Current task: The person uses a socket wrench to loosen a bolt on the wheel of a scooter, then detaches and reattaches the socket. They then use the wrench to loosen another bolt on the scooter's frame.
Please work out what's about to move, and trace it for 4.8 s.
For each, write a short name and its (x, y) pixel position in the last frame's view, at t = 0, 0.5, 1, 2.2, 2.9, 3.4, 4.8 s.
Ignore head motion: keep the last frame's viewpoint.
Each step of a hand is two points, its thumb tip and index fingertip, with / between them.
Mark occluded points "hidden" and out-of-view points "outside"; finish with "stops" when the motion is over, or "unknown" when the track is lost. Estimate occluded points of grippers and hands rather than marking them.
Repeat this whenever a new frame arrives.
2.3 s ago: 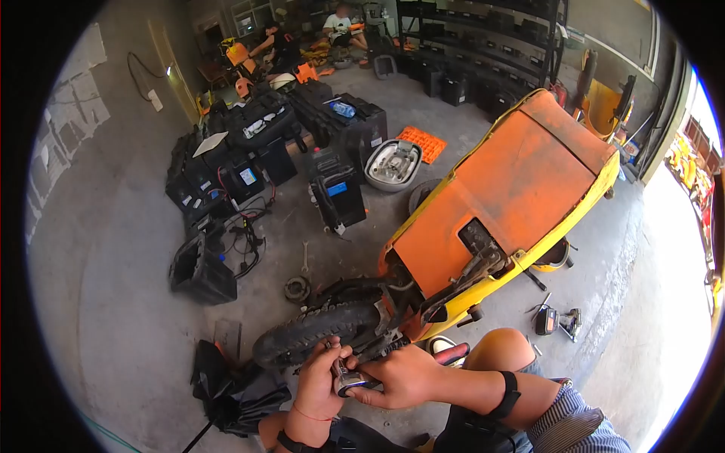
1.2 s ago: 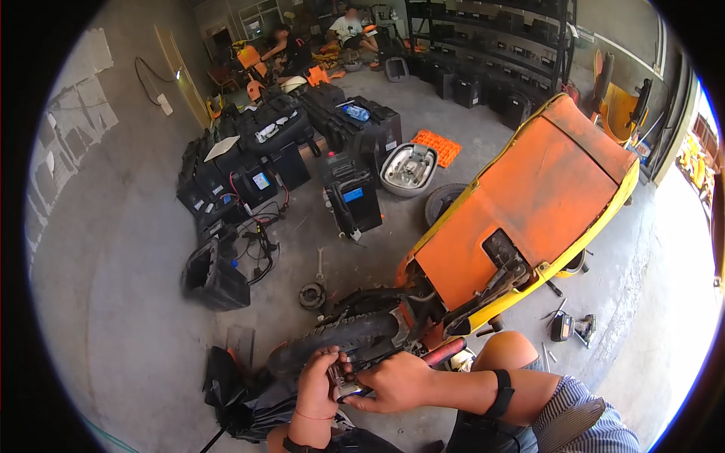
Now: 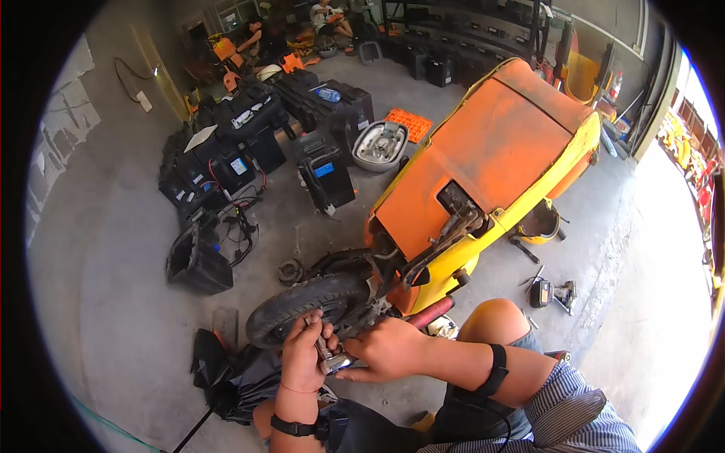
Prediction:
chrome ratchet wrench with red handle: (391, 337) (390, 336) (384, 315) (395, 309) (385, 320) (387, 321) (386, 315)
long chrome socket: (321, 345) (325, 354) (317, 334) (325, 323) (323, 330) (322, 331) (321, 325)
left hand: (317, 318)/(322, 314) (320, 320)/(326, 312) (315, 296)/(322, 293) (322, 294)/(327, 294) (322, 306)/(325, 300) (321, 306)/(326, 299) (315, 296)/(320, 296)
right hand: (346, 375)/(362, 351) (350, 380)/(368, 355) (339, 358)/(359, 335) (346, 350)/(364, 329) (346, 358)/(362, 337) (346, 357)/(360, 338) (348, 352)/(365, 332)

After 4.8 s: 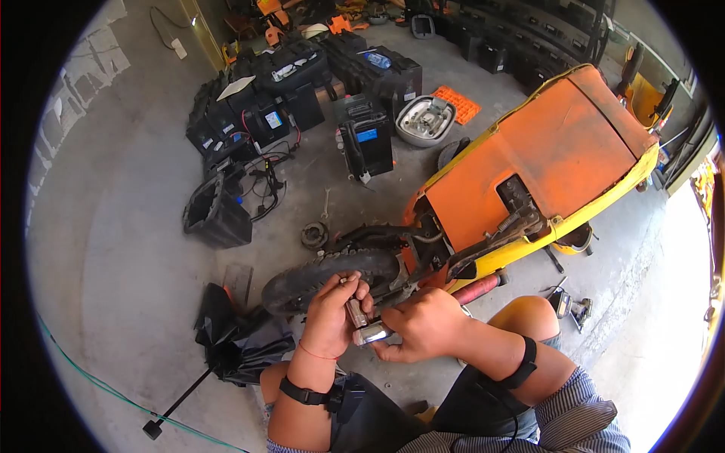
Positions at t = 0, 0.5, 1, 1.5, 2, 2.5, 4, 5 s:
chrome ratchet wrench with red handle: (428, 309) (427, 313) (419, 315) (418, 324) (409, 325) (404, 326) (405, 327) (404, 334)
long chrome socket: (355, 310) (341, 306) (342, 302) (341, 309) (353, 323) (350, 317) (348, 320) (359, 329)
left hand: (354, 277)/(359, 278) (336, 272)/(342, 274) (333, 277)/(337, 271) (366, 300)/(363, 287) (376, 309)/(372, 292) (382, 308)/(375, 287) (380, 314)/(381, 297) (386, 312)/(380, 293)
right hand: (381, 344)/(402, 324) (382, 347)/(408, 330) (389, 346)/(399, 326) (435, 276)/(416, 331) (430, 272)/(412, 329) (421, 281)/(400, 337) (414, 289)/(398, 342) (427, 280)/(415, 345)

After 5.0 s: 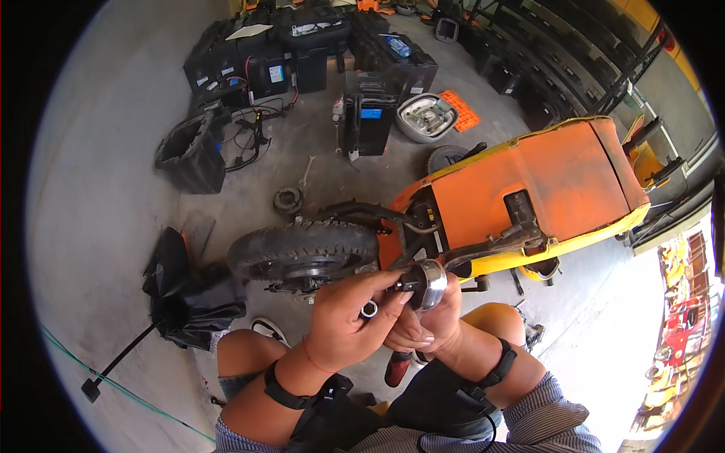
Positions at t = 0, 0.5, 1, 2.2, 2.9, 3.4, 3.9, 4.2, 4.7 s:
chrome ratchet wrench with red handle: (413, 322) (408, 320) (406, 318) (404, 307) (356, 292) (376, 261) (368, 272) (374, 274) (412, 263)
long chrome socket: (368, 309) (362, 306) (359, 300) (341, 288) (337, 319) (280, 233) (298, 230) (308, 227) (328, 247)
left hand: (402, 295)/(401, 272) (396, 294)/(395, 274) (393, 289)/(389, 268) (377, 272)/(375, 266) (373, 295)/(363, 281) (265, 221)/(278, 209) (287, 220)/(296, 212) (300, 221)/(310, 211) (343, 257)/(337, 231)
right hand: (448, 268)/(423, 335) (440, 270)/(418, 332) (439, 264)/(411, 328) (421, 255)/(373, 291) (339, 331)/(327, 310) (368, 285)/(375, 305) (363, 290)/(378, 296) (361, 292)/(369, 309) (407, 280)/(415, 277)

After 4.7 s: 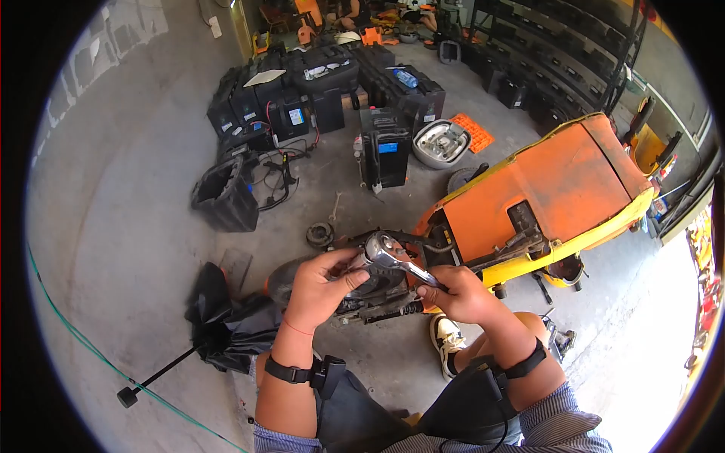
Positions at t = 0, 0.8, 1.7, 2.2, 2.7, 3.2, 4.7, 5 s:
chrome ratchet wrench with red handle: (425, 275) (405, 299) (424, 332) (402, 296) (405, 311) (411, 325) stops
long chrome socket: (352, 265) (360, 293) (406, 323) (351, 294) (353, 302) (361, 311) (379, 305) (379, 309)
left hand: (364, 271)/(359, 252) (377, 288)/(367, 287) (400, 322)/(399, 317) (369, 286)/(354, 290) (378, 296)/(366, 296) (383, 312)/(374, 305) (382, 302)/(372, 300) (386, 312)/(378, 306)
right hand: (421, 289)/(429, 288) (415, 312)/(403, 280) (418, 264)/(384, 261) (415, 260)/(390, 265) (386, 328)/(383, 298) (398, 296)/(391, 331) (388, 318)/(394, 311) (386, 321)/(394, 308)

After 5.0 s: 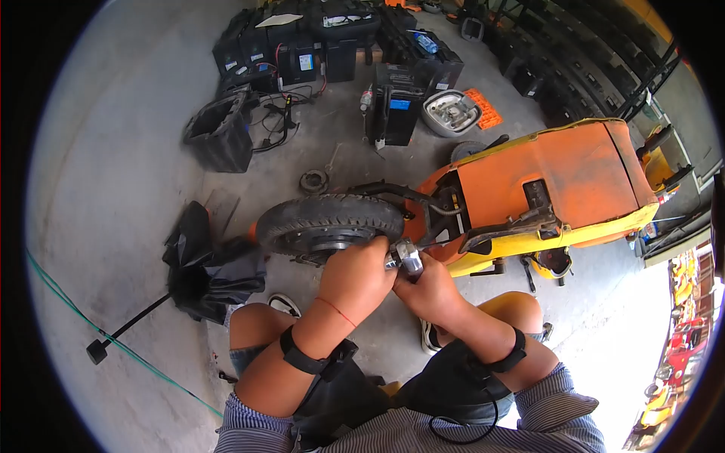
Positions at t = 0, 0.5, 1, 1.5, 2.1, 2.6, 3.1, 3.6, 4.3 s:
chrome ratchet wrench with red handle: (419, 281) (414, 288) (415, 292) (414, 289) (433, 296) (435, 287) (440, 289) (433, 295) (404, 235)
long chrome socket: (387, 263) (385, 270) (382, 279) (384, 278) (390, 284) (393, 278) (400, 281) (376, 256) (345, 224)
left hand: (394, 267)/(387, 260) (387, 273)/(385, 266) (395, 286)/(395, 279) (397, 275)/(390, 273) (401, 270)/(391, 274) (405, 268)/(395, 268) (408, 272)/(401, 271) (420, 285)/(416, 282) (362, 234)/(351, 212)
right hand: (391, 278)/(399, 265) (396, 287)/(402, 275) (395, 294)/(401, 273) (396, 291)/(401, 272) (415, 295)/(419, 277) (413, 291)/(419, 268) (524, 206)/(492, 195) (438, 232)/(420, 237) (433, 276)/(445, 271)

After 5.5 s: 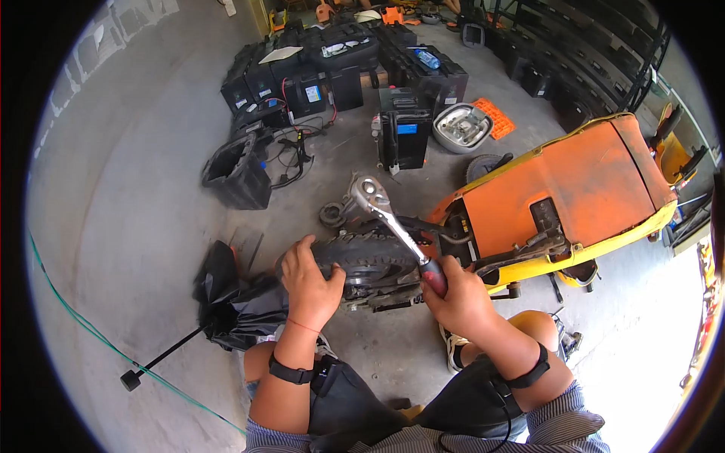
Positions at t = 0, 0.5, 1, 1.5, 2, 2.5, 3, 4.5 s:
chrome ratchet wrench with red handle: (406, 238) (393, 252) (437, 223) (387, 307) (434, 245) (393, 296) (394, 298) (389, 282)
long chrome socket: (350, 211) (350, 228) (369, 176) (367, 183) (365, 191) hidden hidden hidden
left hand: (332, 267)/(310, 237) (343, 274)/(325, 243) (341, 282)/(323, 249) (337, 282)/(325, 249) (311, 256)/(299, 233) (335, 262)/(328, 241) (356, 279)/(346, 245) (357, 247)/(342, 224)
right hand: (426, 283)/(439, 269) (419, 298)/(430, 283) (437, 281)/(450, 251) (419, 325)/(423, 315) (435, 293)/(451, 268) (434, 322)/(434, 305) (429, 324)/(429, 312) (417, 318)/(416, 288)

